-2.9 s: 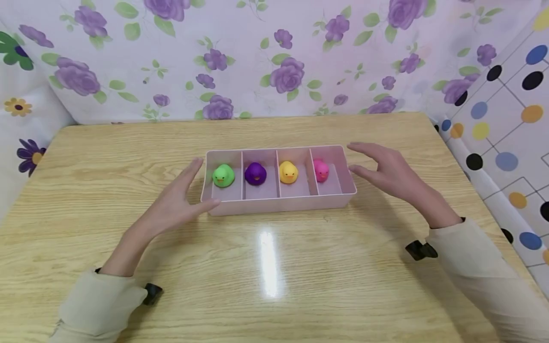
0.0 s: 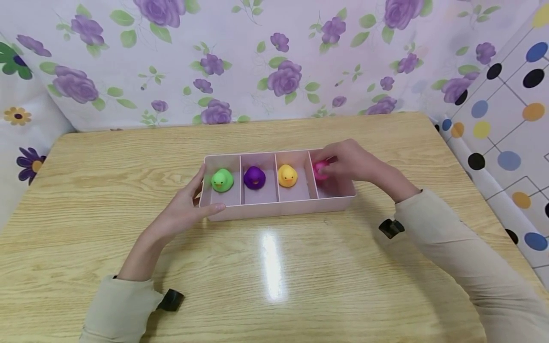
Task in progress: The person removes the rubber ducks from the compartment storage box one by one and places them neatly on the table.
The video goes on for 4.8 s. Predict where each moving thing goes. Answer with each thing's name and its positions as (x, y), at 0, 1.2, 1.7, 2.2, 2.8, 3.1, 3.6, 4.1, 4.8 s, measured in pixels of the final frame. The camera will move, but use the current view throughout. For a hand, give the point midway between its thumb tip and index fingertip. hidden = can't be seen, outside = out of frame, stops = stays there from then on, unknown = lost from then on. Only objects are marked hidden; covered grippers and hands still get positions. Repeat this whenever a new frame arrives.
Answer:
pink rubber duck: (321, 171) (323, 161) (329, 155) (337, 149) (348, 146) (353, 147) (352, 154) (352, 161) (353, 164)
right hand: (312, 170) (317, 158) (323, 151) (330, 145) (342, 140) (346, 140) (346, 150) (344, 156) (344, 158)

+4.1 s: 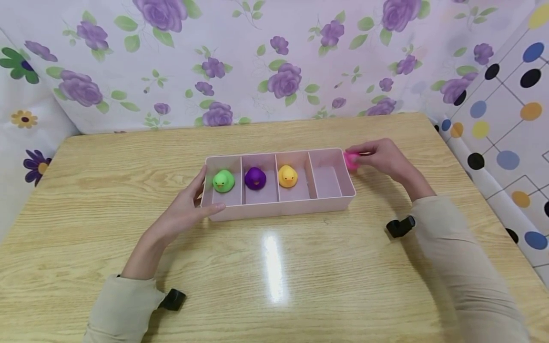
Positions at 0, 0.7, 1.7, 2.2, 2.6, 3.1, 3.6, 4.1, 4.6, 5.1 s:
right hand: (344, 157) (344, 159) (347, 142) (335, 147) (325, 151) (312, 157) (297, 164) (288, 166) (281, 168) (279, 177)

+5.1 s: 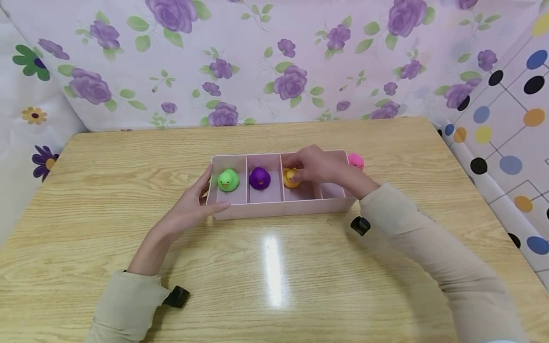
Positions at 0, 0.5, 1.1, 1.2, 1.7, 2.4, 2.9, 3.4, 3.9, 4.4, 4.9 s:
yellow rubber duck: (292, 178) (291, 178) (291, 179) (291, 179) (292, 174) (295, 168) (303, 163) (313, 158) (327, 154) (339, 152) (348, 151)
right hand: (284, 177) (285, 179) (285, 179) (285, 178) (287, 171) (290, 164) (299, 159) (310, 155) (324, 150) (334, 148) (343, 146)

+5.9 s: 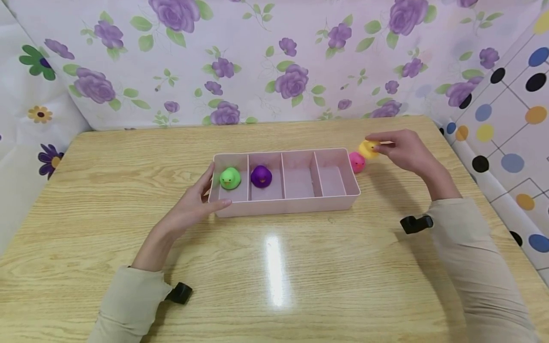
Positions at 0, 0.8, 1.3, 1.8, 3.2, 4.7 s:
yellow rubber duck: (369, 149) (375, 159) stops
right hand: (365, 145) (370, 154) (371, 158) (371, 159) (345, 149) (288, 156)

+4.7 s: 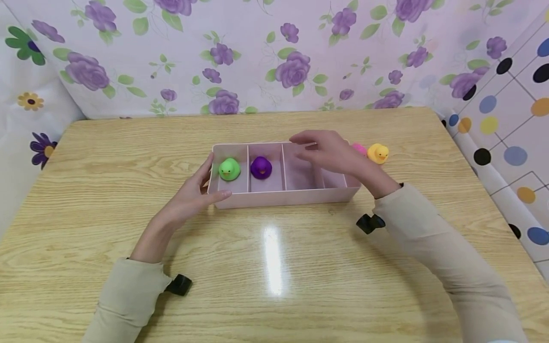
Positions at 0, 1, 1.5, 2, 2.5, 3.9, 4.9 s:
right hand: (290, 148) (264, 156) (259, 160) (254, 165) (253, 170) (252, 169) (259, 160)

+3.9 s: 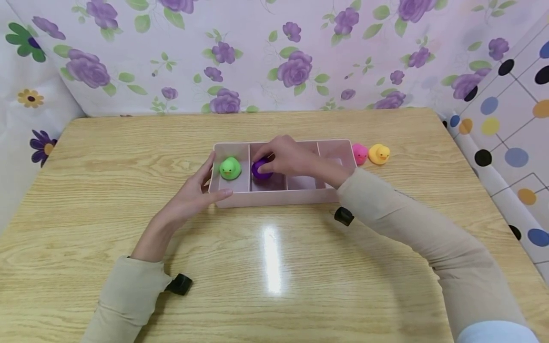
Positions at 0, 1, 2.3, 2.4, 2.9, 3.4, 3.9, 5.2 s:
purple rubber duck: (262, 170) (271, 164) (313, 153) (316, 152) (330, 147) (344, 144) (353, 142) (381, 139)
right hand: (254, 168) (261, 159) (308, 151) (311, 149) (326, 143) (338, 139) (348, 137) (377, 133)

